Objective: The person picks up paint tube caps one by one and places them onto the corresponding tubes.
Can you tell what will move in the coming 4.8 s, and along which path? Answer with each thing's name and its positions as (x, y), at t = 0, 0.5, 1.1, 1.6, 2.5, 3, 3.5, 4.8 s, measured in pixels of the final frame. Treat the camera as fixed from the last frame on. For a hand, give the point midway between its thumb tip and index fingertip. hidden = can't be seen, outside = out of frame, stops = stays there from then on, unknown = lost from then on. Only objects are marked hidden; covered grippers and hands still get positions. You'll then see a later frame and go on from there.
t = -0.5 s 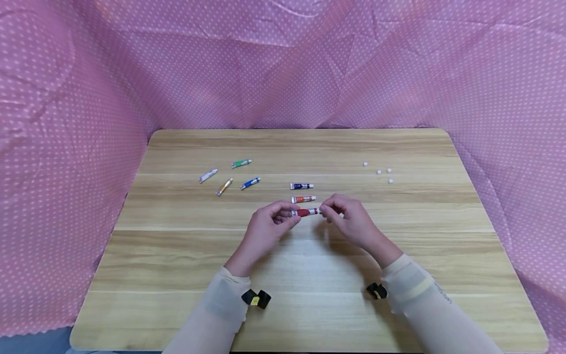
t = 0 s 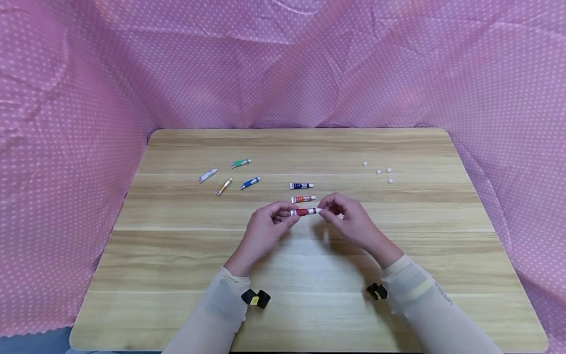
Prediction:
red paint tube: (303, 211) (306, 216) (304, 221) (302, 225) stops
small white cap: (318, 210) (320, 212) (316, 220) (313, 225) stops
left hand: (295, 213) (300, 219) (297, 223) (294, 228) (293, 227) (284, 217) (238, 199) (219, 192)
right hand: (316, 211) (317, 213) (349, 185) (397, 166) (389, 180) stops

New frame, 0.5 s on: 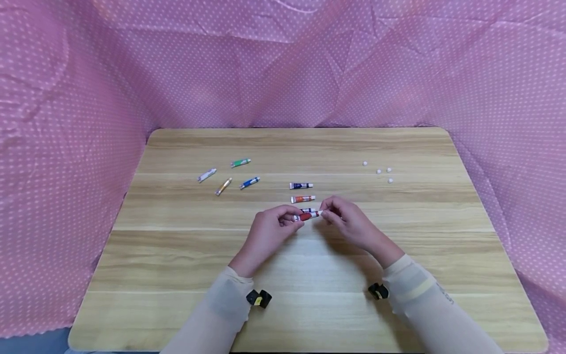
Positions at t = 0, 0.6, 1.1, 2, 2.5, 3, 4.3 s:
small white cap: (320, 212) (316, 220) (313, 225) stops
left hand: (299, 219) (296, 223) (293, 228) (293, 227) (284, 217) (237, 199) (218, 192)
right hand: (317, 213) (348, 185) (397, 166) (388, 179) stops

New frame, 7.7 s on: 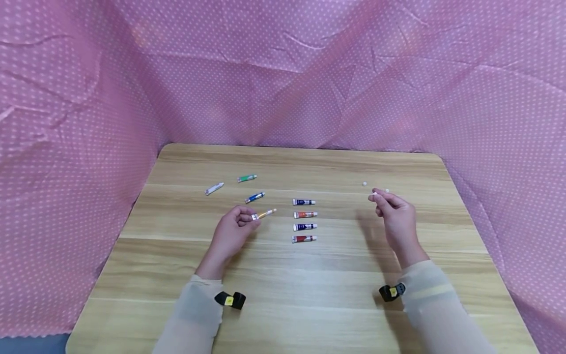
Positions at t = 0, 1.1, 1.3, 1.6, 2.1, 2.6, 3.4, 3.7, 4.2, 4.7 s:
yellow paint tube: (263, 214) (288, 217) (292, 218) (295, 220) (298, 223) (299, 222) (302, 225) (301, 223) (303, 226) (304, 228)
small white cap: (373, 196) (328, 210) (321, 214) (315, 218) (312, 221) (313, 221) (317, 225) stops
left hand: (254, 217) (277, 218) (281, 220) (284, 221) (288, 223) (288, 222) (292, 225) (290, 224) (293, 228) (293, 229)
right hand: (367, 191) (325, 210) (318, 215) (311, 218) (308, 220) (309, 220) (315, 223) stops

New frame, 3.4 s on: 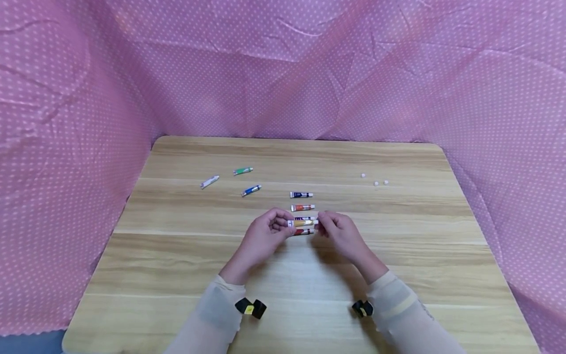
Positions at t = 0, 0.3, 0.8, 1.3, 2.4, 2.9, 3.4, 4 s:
yellow paint tube: (301, 223) (299, 221) (301, 224) (302, 226) (299, 240) stops
small white cap: (316, 222) (315, 219) (316, 222) (316, 223) (311, 239) stops
left hand: (290, 224) (288, 223) (291, 226) (292, 227) (290, 241) (289, 241) (289, 242) (286, 236)
right hand: (313, 220) (312, 220) (312, 221) (313, 223) (361, 182) (388, 172) (390, 177) (382, 180)

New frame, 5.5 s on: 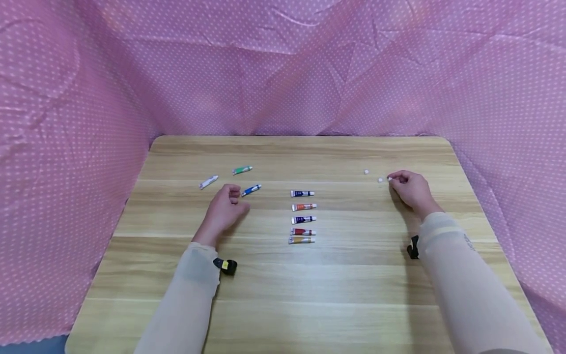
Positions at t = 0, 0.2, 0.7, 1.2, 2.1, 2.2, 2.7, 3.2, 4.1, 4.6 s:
light blue paint tube: (251, 190) (251, 190) (251, 189) (250, 192) (249, 201) (250, 203) (253, 210) (264, 213) (288, 214) (293, 215)
small white cap: (390, 178) (390, 179) (390, 179) (392, 180) (402, 178) (403, 176) (399, 173) (380, 174) (329, 200) (312, 212)
left hand: (241, 196) (241, 194) (243, 193) (243, 196) (243, 205) (243, 206) (246, 213) (255, 216) (280, 216) (284, 217)
right hand: (384, 180) (385, 179) (386, 180) (386, 181) (399, 174) (401, 172) (389, 172) (372, 171) (325, 200) (310, 212)

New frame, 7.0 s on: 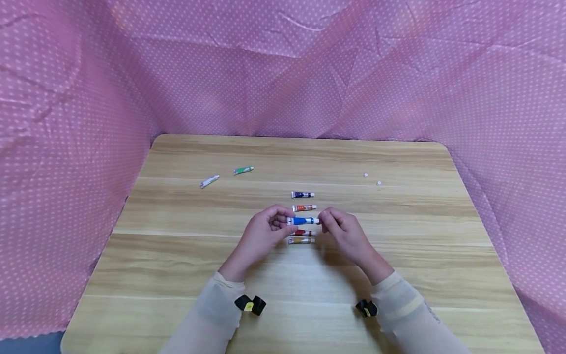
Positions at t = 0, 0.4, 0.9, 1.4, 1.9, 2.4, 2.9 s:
light blue paint tube: (301, 220) (300, 220) (301, 222) (304, 226) (300, 232) (300, 247) (295, 247)
small white cap: (317, 220) (316, 219) (316, 220) (317, 221) (314, 231) (311, 247) (307, 248)
left hand: (291, 222) (291, 222) (293, 225) (295, 229) (291, 236) (291, 250) (287, 250)
right hand: (315, 218) (313, 220) (313, 220) (314, 225) (326, 216) (376, 183) (384, 178)

